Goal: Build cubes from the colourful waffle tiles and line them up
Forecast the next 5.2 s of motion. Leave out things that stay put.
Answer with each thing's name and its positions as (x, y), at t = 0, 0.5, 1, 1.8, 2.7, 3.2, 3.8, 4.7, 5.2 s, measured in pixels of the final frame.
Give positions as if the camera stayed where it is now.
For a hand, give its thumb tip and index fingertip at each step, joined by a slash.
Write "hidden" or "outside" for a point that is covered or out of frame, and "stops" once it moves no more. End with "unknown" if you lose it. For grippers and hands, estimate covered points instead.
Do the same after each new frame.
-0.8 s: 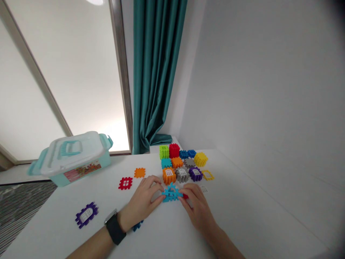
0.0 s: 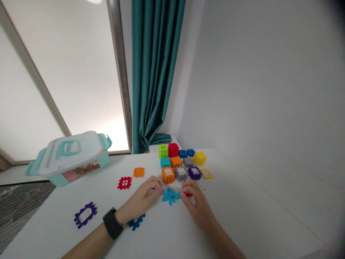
left hand: (163, 189)/(162, 197) (164, 195)/(163, 197) (163, 200)/(164, 199) (162, 200)/(164, 200) (161, 202)/(161, 202) (161, 203)/(161, 202) (140, 193)/(141, 194) (117, 191)/(120, 191) (120, 197)/(125, 184)
right hand: (182, 193)/(181, 198) (182, 193)/(179, 193) (180, 193)/(177, 191) (180, 195)/(178, 194) (181, 198)/(178, 196) (181, 198)/(179, 196) (170, 197)/(164, 193) (134, 218)/(127, 210) (134, 219)/(126, 210)

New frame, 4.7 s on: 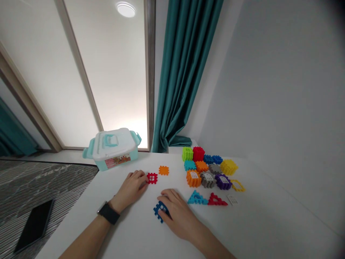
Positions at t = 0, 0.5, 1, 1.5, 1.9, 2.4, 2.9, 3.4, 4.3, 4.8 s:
red square window tile: (151, 178) (151, 182) (153, 186) (157, 186) (159, 190) (165, 189) (166, 194) (162, 188) (163, 189) (167, 190)
left hand: (146, 184)/(148, 185) (148, 190)/(152, 179) (148, 194)/(152, 186) (151, 194)/(154, 184) (153, 199)/(156, 188) (158, 194)/(161, 192) (162, 202)/(163, 187) (158, 196)/(159, 180) (159, 198)/(160, 182) (159, 193)/(160, 194)
right hand: (162, 212)/(156, 203) (162, 213)/(155, 203) (163, 212)/(156, 204) (168, 201)/(160, 195) (168, 197)/(164, 199) (174, 192)/(171, 193) (172, 189)/(170, 189) (171, 196)/(165, 189) (171, 196)/(166, 192) (175, 188)/(173, 191)

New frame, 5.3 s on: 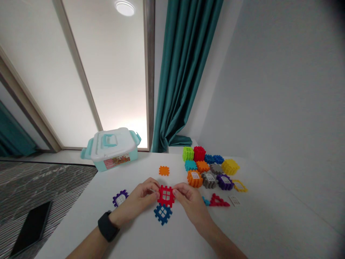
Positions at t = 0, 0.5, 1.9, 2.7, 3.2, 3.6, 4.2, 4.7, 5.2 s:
red square window tile: (166, 196) (167, 197) (170, 194) (201, 182) (206, 160) (203, 149) stops
left hand: (161, 194)/(158, 201) (162, 196)/(160, 201) (165, 203)/(165, 187) (196, 191)/(196, 176) (183, 173)/(184, 172) stops
right hand: (172, 190)/(170, 194) (174, 197)/(170, 200) (171, 203)/(171, 194) (205, 190)/(201, 184) (211, 165)/(207, 162) (207, 152)/(203, 150) stops

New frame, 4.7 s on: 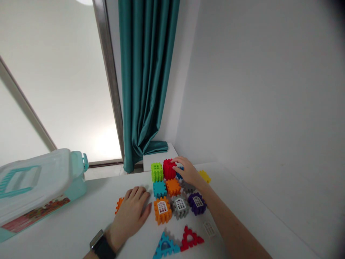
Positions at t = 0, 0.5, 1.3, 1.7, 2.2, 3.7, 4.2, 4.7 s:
orange solid square waffle tile: (119, 205) (119, 205) (119, 205) (122, 206) (123, 205) (146, 192) (145, 189) (145, 195)
left hand: (147, 205)/(151, 200) (148, 205)/(151, 200) (148, 205)/(149, 201) (120, 214)/(125, 199) (117, 215)/(120, 204) (138, 200)/(141, 201) (140, 195)/(138, 201) (141, 206)/(142, 187)
right hand: (174, 167)/(170, 163) (174, 167)/(170, 165) (168, 173)/(163, 171) (152, 194)/(146, 192) (150, 199)/(144, 198) (156, 190)/(151, 185) (152, 199)/(148, 182) (154, 201)/(146, 190)

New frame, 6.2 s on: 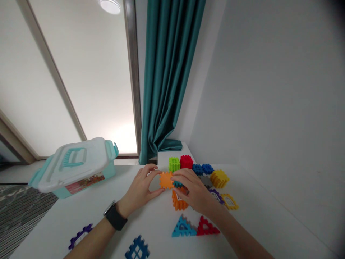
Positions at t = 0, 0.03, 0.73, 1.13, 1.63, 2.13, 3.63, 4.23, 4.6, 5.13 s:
orange solid square waffle tile: (167, 181) (167, 181) (169, 191) (169, 181) (166, 185) (169, 193) (180, 178) (189, 176) stops
left hand: (162, 189)/(163, 174) (162, 189)/(163, 175) (164, 197)/(170, 182) (162, 191)/(164, 178) (161, 192)/(165, 179) (161, 197)/(169, 185) (167, 190)/(167, 181) (163, 191)/(165, 186) stops
right hand: (176, 187)/(170, 181) (176, 188)/(170, 180) (177, 187)/(174, 189) (179, 184)/(176, 184) (178, 186)/(176, 187) (177, 192)/(170, 190) (185, 186)/(180, 178) (196, 185)/(193, 179) stops

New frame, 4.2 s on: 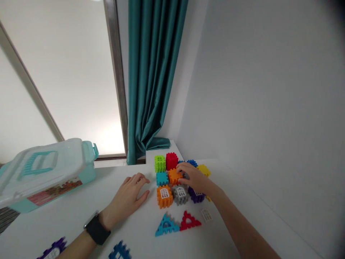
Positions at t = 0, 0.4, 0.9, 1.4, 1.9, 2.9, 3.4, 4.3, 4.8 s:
dark blue square window tile: (120, 253) (120, 253) (120, 253) (120, 253) (120, 253) (119, 258) (120, 250) (125, 223) (125, 224)
left hand: (147, 191)/(150, 185) (147, 192)/(150, 186) (146, 192)/(150, 186) (146, 192)/(150, 187) (147, 195)/(149, 191) outside/(122, 245) outside/(117, 244) (108, 247)/(115, 223) (109, 252)/(115, 223)
right hand: (181, 181)/(177, 176) (180, 181)/(178, 176) (180, 181)/(179, 178) (181, 178)/(178, 177) (163, 192)/(159, 192) (137, 237)/(131, 239) (123, 243)/(112, 243) (135, 237)/(123, 233) (135, 237)/(124, 239)

